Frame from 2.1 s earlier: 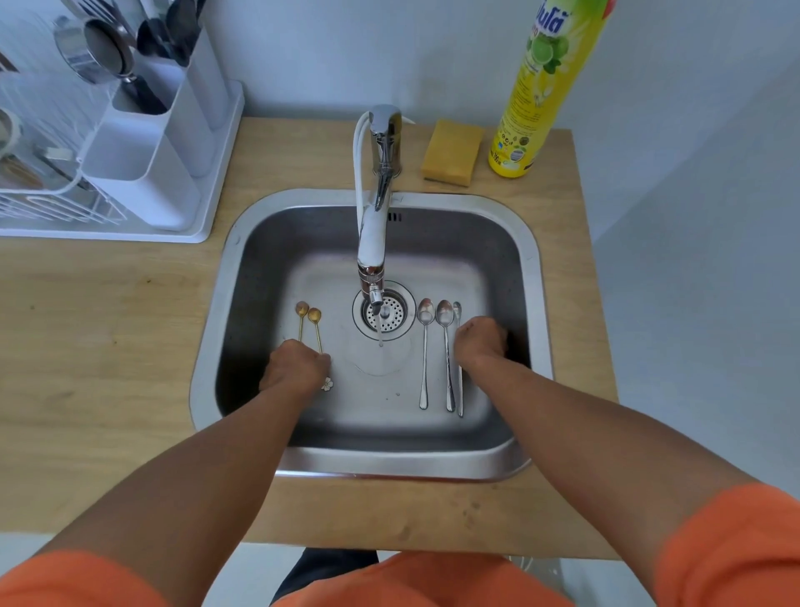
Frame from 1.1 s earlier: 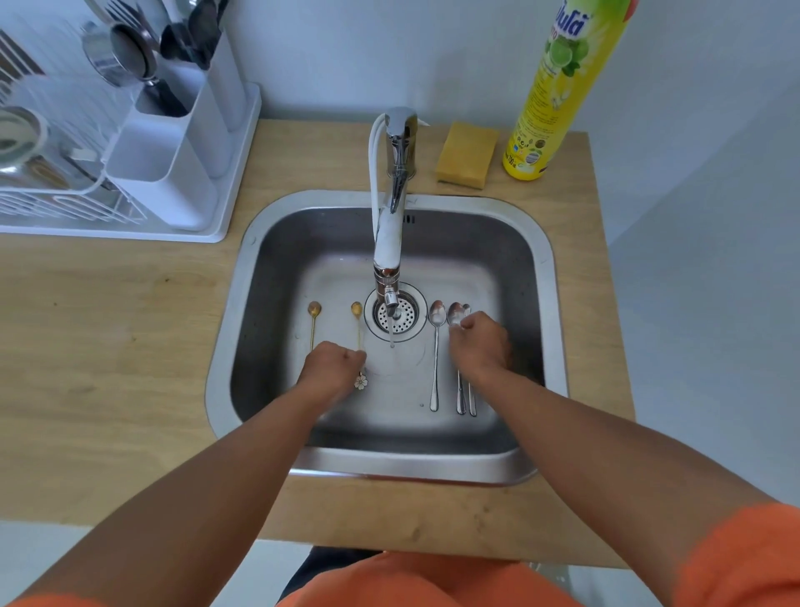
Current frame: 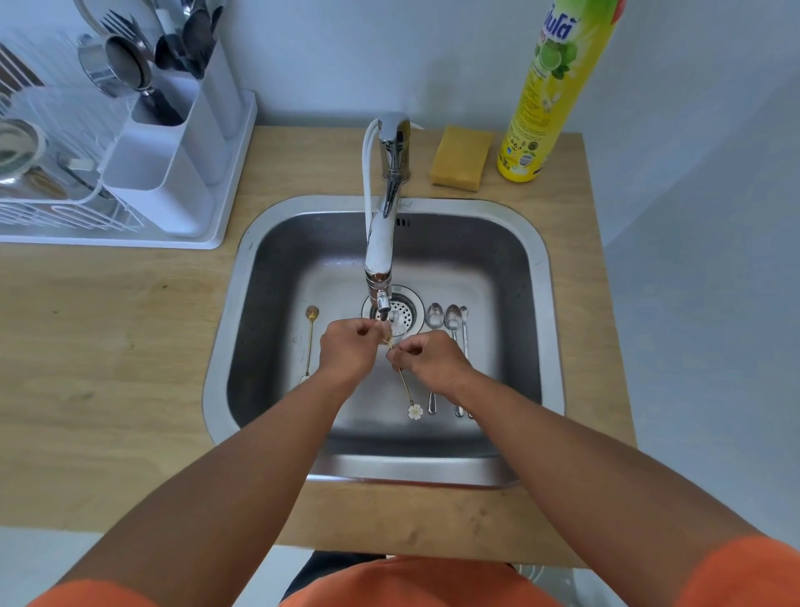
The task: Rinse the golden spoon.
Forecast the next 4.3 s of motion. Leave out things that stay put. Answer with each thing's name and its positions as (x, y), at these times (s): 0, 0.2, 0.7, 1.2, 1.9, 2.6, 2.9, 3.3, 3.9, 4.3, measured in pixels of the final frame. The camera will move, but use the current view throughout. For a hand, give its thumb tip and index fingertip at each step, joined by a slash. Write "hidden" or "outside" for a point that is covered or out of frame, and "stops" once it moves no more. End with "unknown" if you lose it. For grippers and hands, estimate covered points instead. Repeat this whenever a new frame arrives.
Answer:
golden spoon with flower end: (401, 373) (406, 371) (408, 372) (411, 367) (412, 363) (412, 362) (411, 357) (411, 364) (388, 346) (380, 338)
left hand: (383, 319)/(388, 328) (382, 329)/(387, 328) (384, 317)/(391, 325) (385, 315)/(399, 330) (381, 323)/(395, 326) (397, 317)/(391, 329) (379, 314)/(389, 323) (385, 314)/(385, 323) (381, 345)/(395, 349) (377, 329)/(390, 339)
right hand: (390, 354)/(391, 363) (393, 352)/(395, 361) (396, 351)/(399, 365) (395, 351)/(403, 368) (394, 347)/(399, 362) (395, 344)/(398, 359) (401, 339)/(403, 358) (400, 343)/(401, 362) (383, 319)/(380, 326) (388, 309)/(383, 314)

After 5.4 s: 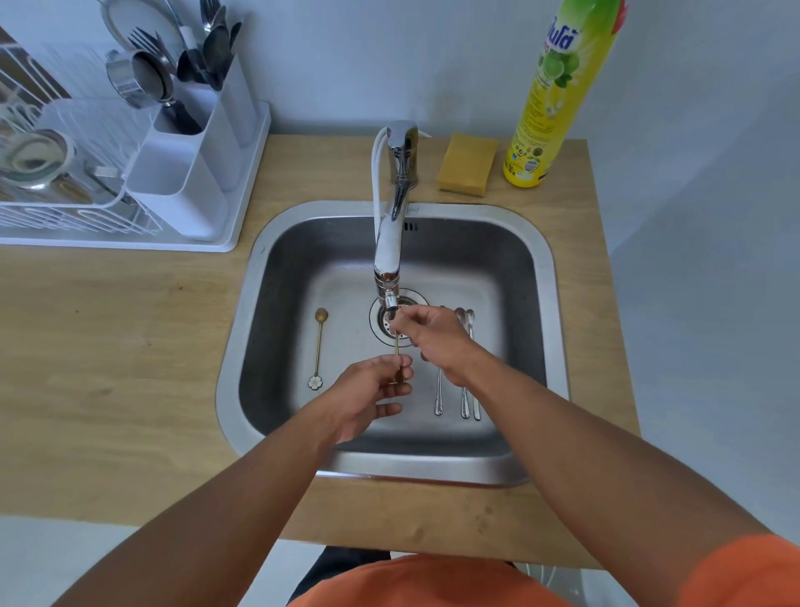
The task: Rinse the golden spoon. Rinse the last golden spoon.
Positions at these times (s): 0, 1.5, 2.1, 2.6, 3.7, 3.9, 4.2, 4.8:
golden spoon with flower end: (398, 347) (469, 354) (479, 344) stops
golden spoon with flower end: (319, 349) (320, 352) (383, 351) (403, 371) (411, 380) (414, 375) stops
left hand: (398, 361)/(412, 363) (317, 370)/(313, 383) (379, 368)/(374, 384) (379, 344)/(379, 360) (401, 322)/(401, 341) (394, 323)/(404, 337) (401, 336)/(406, 337) (396, 326)/(407, 339)
right hand: (391, 316)/(391, 323) (481, 345)/(484, 348) (394, 337)/(398, 355) (402, 351)/(403, 363) (402, 353)/(405, 370) (406, 350)/(407, 367) stops

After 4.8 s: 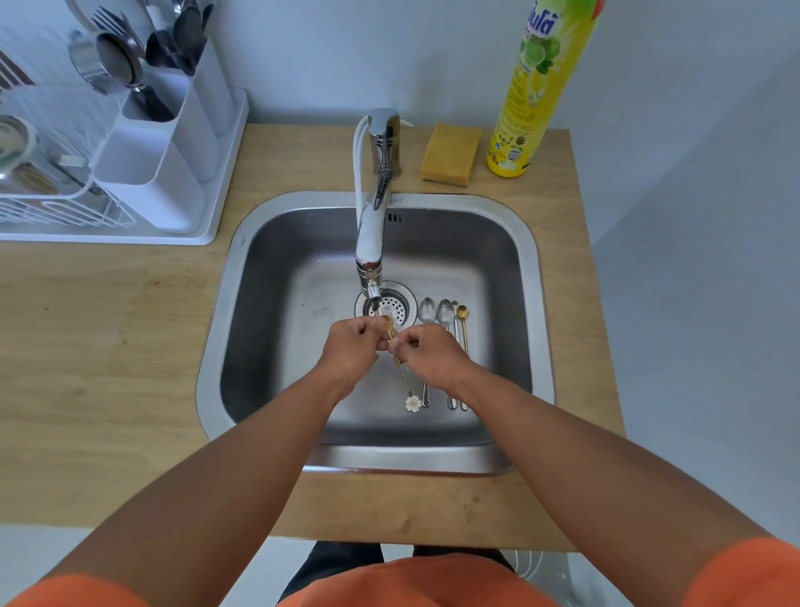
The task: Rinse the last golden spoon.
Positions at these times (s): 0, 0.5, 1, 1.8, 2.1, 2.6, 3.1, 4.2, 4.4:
golden spoon with flower end: (400, 364) (411, 362) (426, 355) (411, 353) (408, 353) (407, 351) (410, 346) (402, 354) (396, 353)
left hand: (381, 319)/(392, 331) (385, 308)/(384, 331) (379, 331)/(386, 332) (372, 326)/(376, 327) (371, 302)/(387, 318) (392, 318)/(385, 329) (375, 318)/(387, 321) (368, 308)/(380, 325) (367, 310)/(377, 322)
right hand: (392, 342)/(391, 355) (398, 345)/(400, 358) (406, 338)/(406, 348) (396, 338)/(399, 352) (391, 329)/(395, 346) (395, 336)/(400, 352) (400, 328)/(403, 345) (395, 337)/(394, 352) (391, 331)/(385, 346)

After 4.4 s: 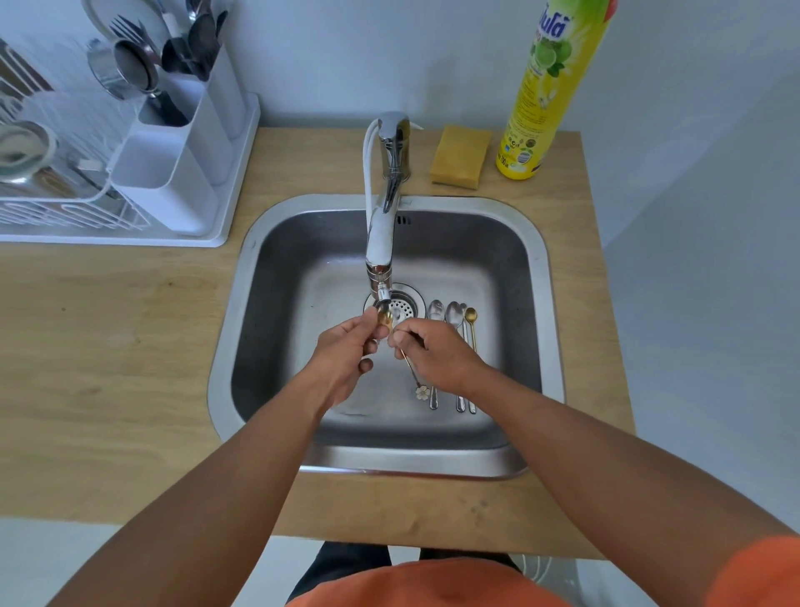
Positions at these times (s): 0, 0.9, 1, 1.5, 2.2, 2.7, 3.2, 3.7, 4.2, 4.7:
golden spoon with flower end: (405, 355) (378, 335) (380, 331) (377, 345) (389, 344) (384, 351) (392, 343) (477, 347) stops
left hand: (376, 312)/(386, 324) (377, 321)/(388, 336) (381, 322)/(390, 335) (378, 331)/(394, 342) (389, 347)/(390, 357) (387, 336)/(392, 350) (398, 342)/(394, 354) (376, 372)/(374, 386) (371, 377)/(363, 388) (373, 384)/(364, 393)
right hand: (400, 334)/(394, 349) (381, 311)/(379, 323) (388, 306)/(384, 315) (385, 320)/(381, 330) (387, 312)/(384, 321) (382, 319)/(377, 327) (395, 330)/(389, 341) (482, 341)/(477, 350) (490, 351)/(486, 347) (493, 346)/(489, 344)

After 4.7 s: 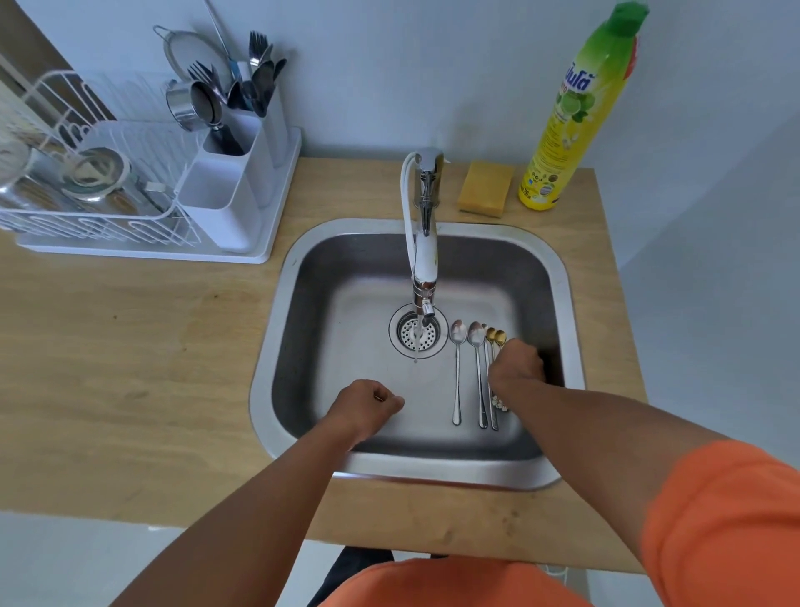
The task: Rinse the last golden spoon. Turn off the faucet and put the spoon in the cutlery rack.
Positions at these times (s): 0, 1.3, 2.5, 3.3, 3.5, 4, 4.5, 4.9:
long silver spoon: (458, 372) (458, 372) (466, 368) (426, 368) (394, 342) (265, 252) (138, 111) (183, 188)
long silver spoon: (479, 373) (479, 373) (480, 374) (477, 374) (473, 379) (410, 375) (341, 325) (265, 165)
left hand: (401, 397)/(392, 406) (400, 166)/(444, 157) (460, 361)/(449, 377) (420, 366)/(414, 379) (388, 340)/(380, 356) (267, 250)/(262, 262) (153, 124)/(129, 112) (199, 194)/(195, 192)
right hand: (515, 365)/(510, 363) (476, 376)/(482, 382) (478, 369)/(483, 374) (480, 370)/(486, 377) (479, 378)/(482, 384) (413, 377)/(415, 381) (343, 334)/(341, 323) (256, 176)/(252, 179)

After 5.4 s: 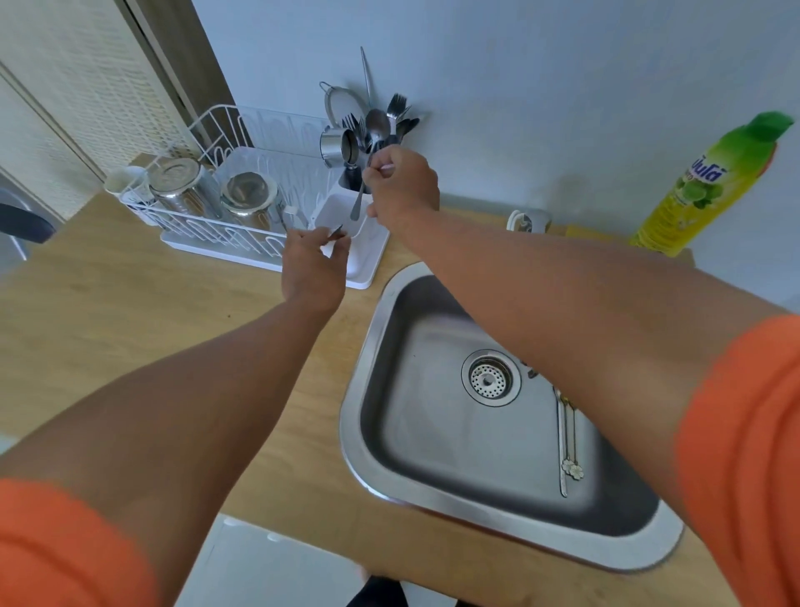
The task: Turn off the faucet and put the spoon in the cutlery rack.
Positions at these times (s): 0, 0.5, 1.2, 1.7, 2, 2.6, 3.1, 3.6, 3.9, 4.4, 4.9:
golden spoon with flower end: (566, 436) (566, 436) (566, 436) (566, 436) (566, 436) (564, 430) (561, 431) (526, 428) (442, 425) (417, 247) (368, 170)
long silver spoon: (366, 166) (372, 189) (372, 189) (372, 189) (372, 189) (372, 189) (372, 189) (372, 189) (372, 189) (372, 189) hidden
thin silver spoon with tiny bowl: (560, 442) (560, 442) (560, 442) (560, 442) (560, 435) (551, 439) (530, 445) (406, 324) (285, 228) (325, 203) (335, 230)
left hand: (342, 235)/(339, 233) (340, 232)/(343, 250) (472, 352)/(471, 358) (549, 419)/(546, 429) (566, 412)/(551, 419) (556, 430)/(545, 432) (533, 424)/(523, 432) (402, 310)/(395, 316) (278, 204)/(270, 216) (330, 198)/(322, 203) (334, 228)/(335, 237)
right hand: (374, 170)/(369, 170) (370, 238)/(363, 238) (512, 426)/(504, 430) (584, 434)/(584, 435) (574, 429)/(577, 433) (573, 428)/(575, 427) (568, 428)/(571, 422) (530, 438)/(530, 443) (448, 426)/(450, 424) (422, 258)/(423, 262) (376, 172)/(373, 176)

